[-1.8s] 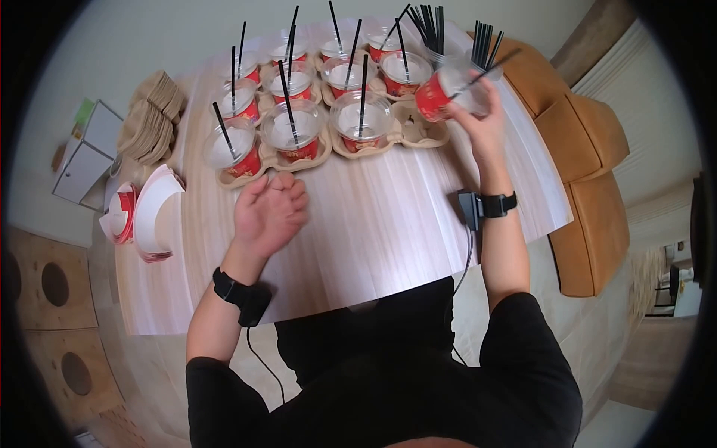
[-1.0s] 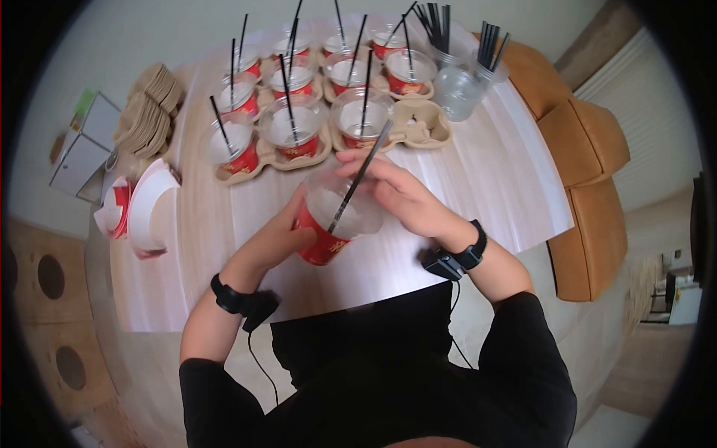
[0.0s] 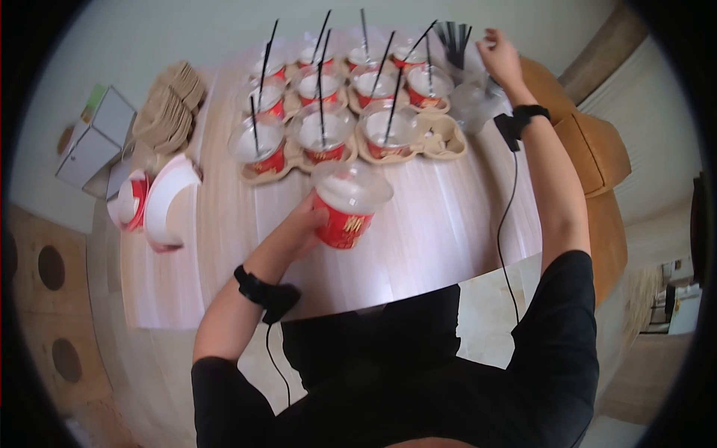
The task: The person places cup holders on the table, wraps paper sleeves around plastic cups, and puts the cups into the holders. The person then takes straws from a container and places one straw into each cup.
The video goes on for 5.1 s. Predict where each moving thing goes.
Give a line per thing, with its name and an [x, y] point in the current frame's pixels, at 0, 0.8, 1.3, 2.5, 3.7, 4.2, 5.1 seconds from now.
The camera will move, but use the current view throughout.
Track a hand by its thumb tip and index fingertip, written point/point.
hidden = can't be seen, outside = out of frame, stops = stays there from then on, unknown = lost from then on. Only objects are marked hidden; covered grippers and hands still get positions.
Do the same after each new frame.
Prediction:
clear plastic cup: [347, 206] [352, 225] [354, 232] [364, 211] [502, 139] [498, 147] [505, 149]
red paper sleeve: [343, 224] [343, 238] [344, 245] [355, 230] [324, 284] [351, 243] [167, 184]
clear plastic lid: [352, 186] [370, 202] [492, 100] [471, 104] stops
left hand: [325, 207]/[352, 178] [341, 216]/[364, 184] [341, 226]/[371, 199] [319, 189]/[343, 190] [354, 262]/[359, 259] [351, 227]/[352, 239] [156, 192]/[154, 196]
right hand: [479, 41]/[488, 29] [400, 226]/[383, 197] [511, 101]/[506, 109] [403, 222]/[404, 218] [516, 153]/[518, 153] [510, 169]/[516, 158] [420, 185]/[398, 187]

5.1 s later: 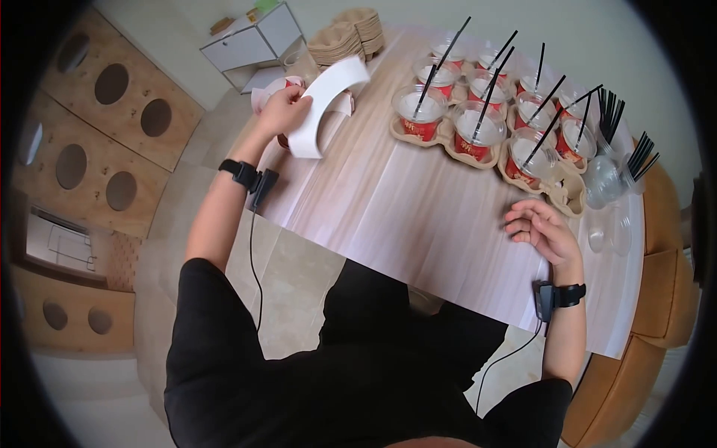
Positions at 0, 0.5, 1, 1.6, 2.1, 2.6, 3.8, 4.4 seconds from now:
clear plastic cup: [529, 158] [529, 158] [529, 158] [529, 158] [545, 158] [479, 211] [477, 221] [475, 223]
red paper sleeve: [522, 171] [522, 171] [522, 171] [519, 169] [535, 161] [467, 223] [463, 231] [463, 233]
clear plastic lid: [532, 151] [532, 151] [532, 151] [534, 151] [560, 157] [492, 195] [520, 176] [489, 210]
black straw: [542, 138] [542, 138] [542, 138] [545, 136] [582, 144] [503, 171] [538, 168] [534, 186]
left hand: [309, 99]/[305, 102] [303, 108]/[297, 97] [464, 181]/[457, 189] [477, 197]/[488, 202] [479, 188]/[492, 186] [469, 203]/[492, 200] [469, 223]/[496, 194] [468, 224]/[493, 185]
right hand: [535, 217]/[517, 209] [537, 209]/[524, 201] [571, 186]/[573, 169] [519, 173]/[542, 144] [547, 172]/[569, 149] [508, 222]/[503, 172] [566, 145]/[554, 146] [560, 176]/[547, 173]

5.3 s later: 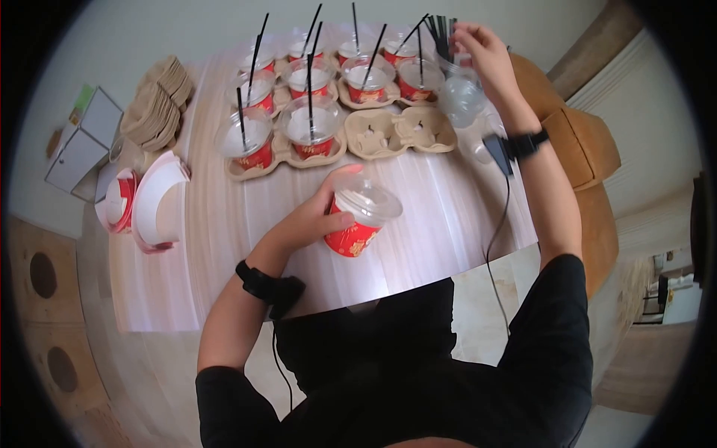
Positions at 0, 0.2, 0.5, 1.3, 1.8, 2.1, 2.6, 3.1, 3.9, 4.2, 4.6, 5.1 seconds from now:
clear plastic cup: [360, 216] [355, 211] [354, 220] [357, 223] [358, 223] [358, 223] [354, 203] [357, 185] [357, 188] [357, 186] [357, 190] [360, 192]
red paper sleeve: [352, 233] [348, 228] [345, 236] [347, 239] [348, 238] [348, 239] [351, 219] [360, 200] [359, 202] [358, 200] [359, 204] [361, 207]
clear plastic lid: [367, 197] [361, 189] [378, 188] [471, 92] [468, 94] [467, 95] stops
left hand: [352, 219]/[356, 169] [344, 204]/[353, 169] [347, 209]/[360, 172] [354, 218]/[364, 180] [355, 217]/[364, 179] [354, 216]/[363, 180] [346, 207]/[347, 160] [342, 195]/[326, 142] [350, 195]/[324, 145] [344, 190]/[328, 163] [348, 198]/[324, 179] [346, 198]/[325, 183]
right hand: [458, 33]/[452, 28] [396, 227]/[377, 186] [402, 207]/[393, 190] [486, 90]/[488, 96] [483, 94]/[489, 97] [483, 101]/[487, 100] [420, 165]/[404, 139] [376, 181]/[360, 149] [369, 192]/[367, 152] [372, 189]/[375, 167] [379, 186]/[384, 168] [376, 182]/[390, 170]

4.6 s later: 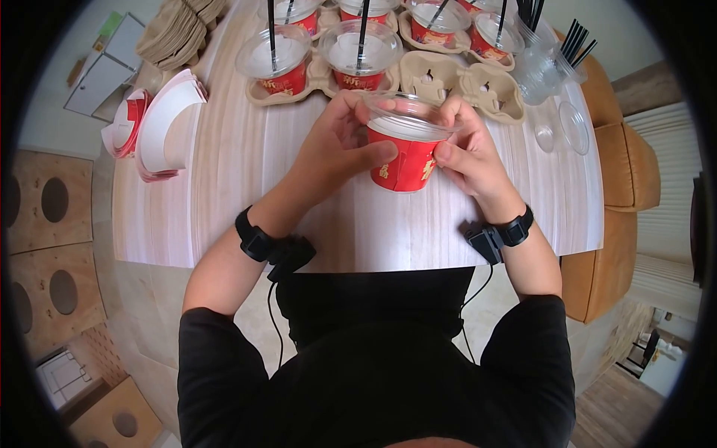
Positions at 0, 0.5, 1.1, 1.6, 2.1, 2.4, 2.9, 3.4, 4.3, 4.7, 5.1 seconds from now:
clear plastic cup: [404, 142] [407, 146] [417, 145] [486, 117] [452, 154] [446, 157] [605, 123] [569, 132] stops
red paper sleeve: [402, 160] [404, 163] [398, 169] [303, 264] [166, 113] [161, 119] stops
black straw: [363, 34] [363, 34] [363, 34] [363, 34] [363, 34] [363, 34] [363, 34] [363, 34] [357, 18] [358, 17] [369, 11]
left hand: [392, 150]/[365, 120] [390, 150]/[365, 125] [376, 122]/[389, 119] [281, 201]/[295, 169] [143, 131]/[138, 133] [217, 133]/[216, 134] [353, 130]/[358, 140] [350, 135]/[348, 143] [321, 97]/[346, 107] [316, 91]/[347, 105] [311, 88]/[338, 102]
right hand: [435, 146]/[445, 124] [433, 140]/[451, 129] [466, 141]/[458, 125] [542, 115]/[483, 77] [507, 147]/[454, 115] [484, 148]/[448, 111] [615, 137]/[630, 112] [574, 149]/[586, 126] [348, 84]/[375, 9] [347, 79]/[365, 27] [356, 73]/[377, 23]

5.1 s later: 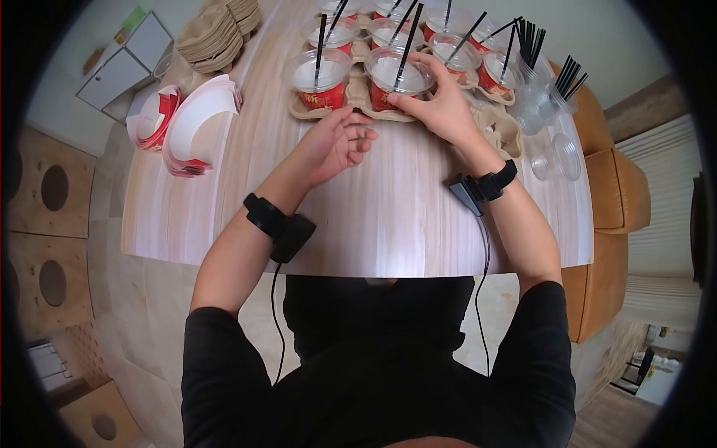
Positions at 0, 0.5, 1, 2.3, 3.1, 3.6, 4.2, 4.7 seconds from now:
clear plastic cup: [398, 82] [429, 87] [402, 146] [416, 153] [444, 163] [468, 149] [447, 160] [425, 155]
red paper sleeve: [391, 99] [415, 97] [397, 161] [404, 170] [385, 190] [214, 140] [196, 111] [198, 115]
clear plastic lid: [401, 71] [449, 68] [409, 120] [422, 130] [452, 137] [478, 128] [455, 138] [435, 133]
black straw: [408, 48] [452, 46] [410, 88] [428, 96] [455, 112] [477, 106] [453, 116] [429, 115]
left hand: [348, 108]/[370, 123] [361, 116]/[386, 136] [392, 153]/[388, 122] [394, 154]/[390, 125] [373, 188]/[393, 170] [209, 114]/[217, 118] [173, 117]/[167, 113] [417, 168]/[404, 104]
right hand: [392, 99]/[410, 58] [451, 93]/[441, 63] [423, 163]/[427, 99] [453, 155]/[427, 110] [487, 161]/[449, 117] [516, 147]/[462, 100] [495, 159]/[444, 114] [450, 160]/[445, 119]

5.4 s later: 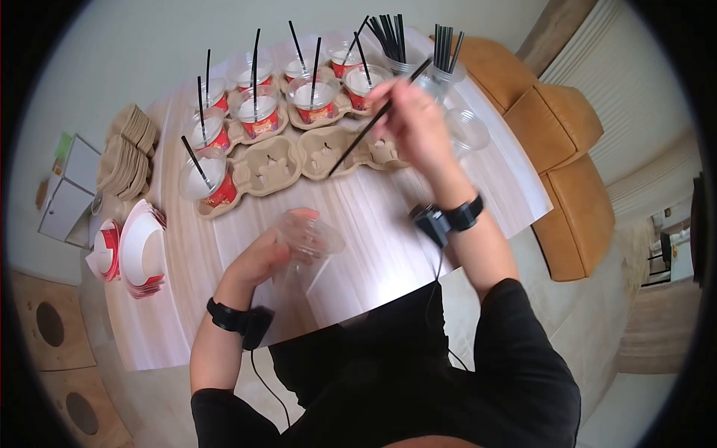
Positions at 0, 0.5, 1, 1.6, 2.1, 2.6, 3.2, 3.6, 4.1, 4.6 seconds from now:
clear plastic cup: [303, 254] [291, 237] [285, 230] [301, 239] [302, 245] [298, 236] [414, 158] [462, 129] [452, 118] [436, 124]
clear plastic lid: [310, 234] [299, 213] [297, 202] [314, 207] [422, 84] [414, 94] stops
black straw: [380, 116] [416, 47] hidden hidden hidden hidden hidden hidden hidden hidden
left hand: [285, 252]/[318, 217] [270, 237]/[298, 197] [261, 225]/[295, 191] [272, 222]/[306, 199] [282, 231]/[310, 200] [267, 212]/[299, 200] [293, 226]/[322, 222] [291, 220]/[311, 218] [290, 221]/[306, 218] [224, 206]/[231, 207]
right hand: [395, 84]/[370, 99] [419, 28]/[418, 29] [370, 49]/[361, 43] [340, 211]/[338, 206] [443, 82]/[444, 88] [397, 100]/[397, 96] [441, 155]/[441, 149] [481, 136]/[484, 132] [457, 135]/[463, 128] [384, 145]/[372, 146]

